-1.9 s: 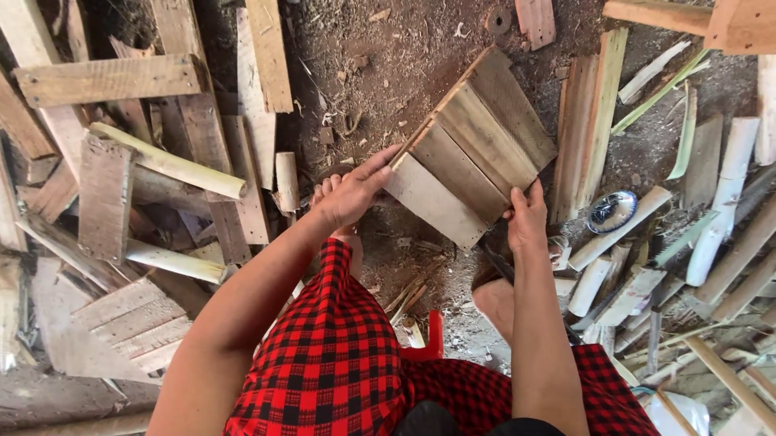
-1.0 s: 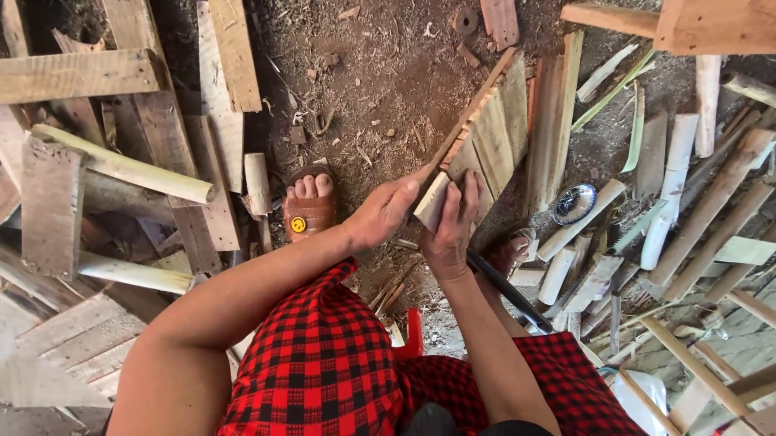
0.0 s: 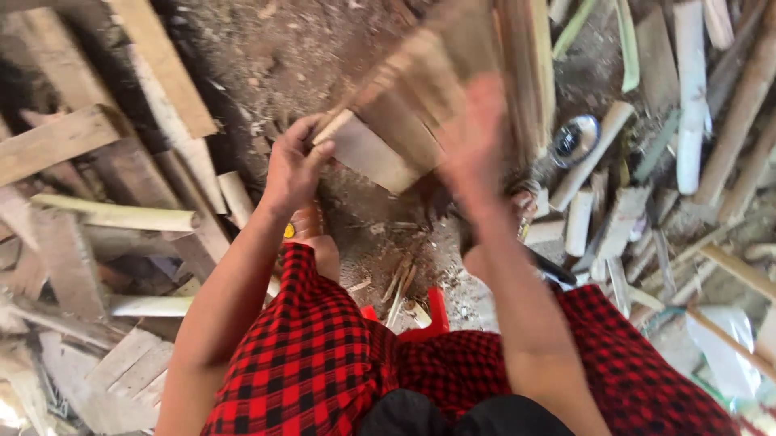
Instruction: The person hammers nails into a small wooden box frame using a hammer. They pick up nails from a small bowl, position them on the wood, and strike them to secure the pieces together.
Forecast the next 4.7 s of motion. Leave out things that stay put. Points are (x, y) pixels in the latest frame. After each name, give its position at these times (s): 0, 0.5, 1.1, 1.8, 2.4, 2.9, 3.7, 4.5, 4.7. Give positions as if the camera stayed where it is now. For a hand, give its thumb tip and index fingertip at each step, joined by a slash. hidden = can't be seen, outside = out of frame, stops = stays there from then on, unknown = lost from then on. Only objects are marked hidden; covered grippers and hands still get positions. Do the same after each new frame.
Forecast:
small wooden slatted panel: (412, 109) (424, 143) (418, 167) (440, 131) (459, 123) (465, 124) (403, 119) (395, 121) (395, 121)
left hand: (334, 142)/(334, 121) (369, 204)/(378, 172) (350, 194)/(348, 198) (342, 148)/(337, 91) (338, 112)/(355, 72) (361, 154)/(347, 96) (339, 125)/(312, 86) (312, 131)/(297, 101) (296, 163)/(283, 131)
right hand: (460, 117)/(487, 82) (547, 127)/(530, 100) (514, 192)/(492, 171) (365, 172)/(366, 169) (359, 124)/(381, 153) (365, 87)/(347, 76) (572, 228)/(562, 215) (532, 230)/(521, 217) (512, 238)/(514, 218)

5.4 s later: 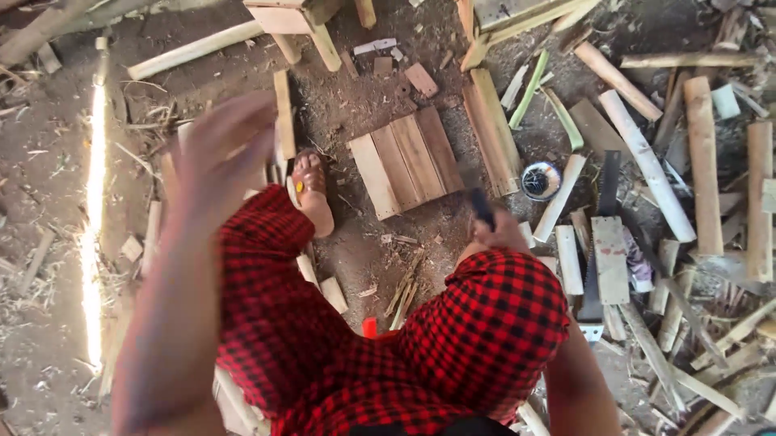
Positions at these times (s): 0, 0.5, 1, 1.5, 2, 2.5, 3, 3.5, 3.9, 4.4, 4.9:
small wooden slatted panel: (405, 162) (405, 162) (422, 143) (386, 167) (395, 146) (427, 132) (427, 131) (427, 128) (378, 104) (403, 161) (385, 194)
claw hammer with black handle: (481, 208) (551, 248) (497, 171) (420, 162) (481, 156) (472, 94) (467, 84) (458, 95) (501, 167) (492, 235) (522, 263)
left hand: (263, 128)/(277, 107) (363, 166)/(344, 167) (383, 132)/(383, 127) (371, 155)/(327, 147) (396, 160)/(387, 138) (407, 167)/(414, 145) (403, 168)/(411, 146) (406, 170)/(412, 148) (382, 128)/(370, 102) (395, 140)/(387, 105) (360, 167)/(350, 164)
right hand: (475, 224)/(475, 226) (529, 254)/(543, 263) (469, 183)/(478, 179) (412, 184)/(416, 158) (465, 174)/(474, 154) (463, 116)/(476, 84) (457, 105)/(474, 67) (449, 118)/(462, 84) (486, 181)/(502, 163) (487, 244)/(499, 227) (517, 268)/(523, 255)

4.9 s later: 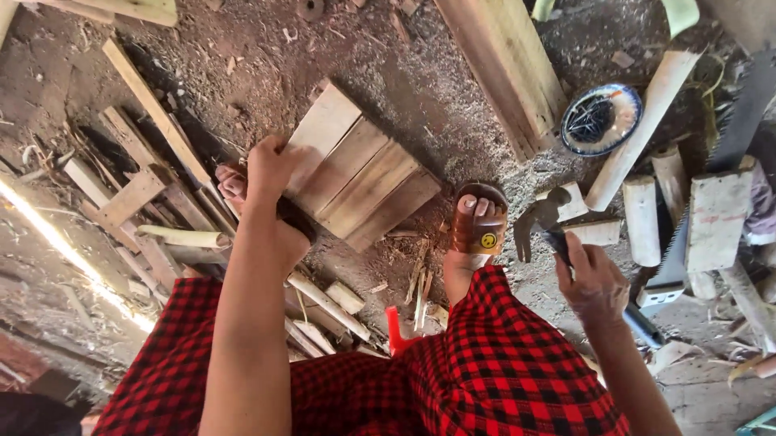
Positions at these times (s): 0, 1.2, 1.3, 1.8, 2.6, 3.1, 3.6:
left hand: (306, 155)/(292, 151) (384, 141)/(378, 115) (394, 140)/(380, 111) (396, 151)/(382, 118) (397, 152)/(383, 117) (395, 153)/(381, 117) (542, 75)/(463, 42)
right hand: (560, 253)/(569, 237) (583, 229)/(572, 213) (606, 195)/(600, 183) (582, 126)/(590, 117) (612, 105)/(610, 111) (646, 113)/(657, 90) (610, 127)/(615, 108)

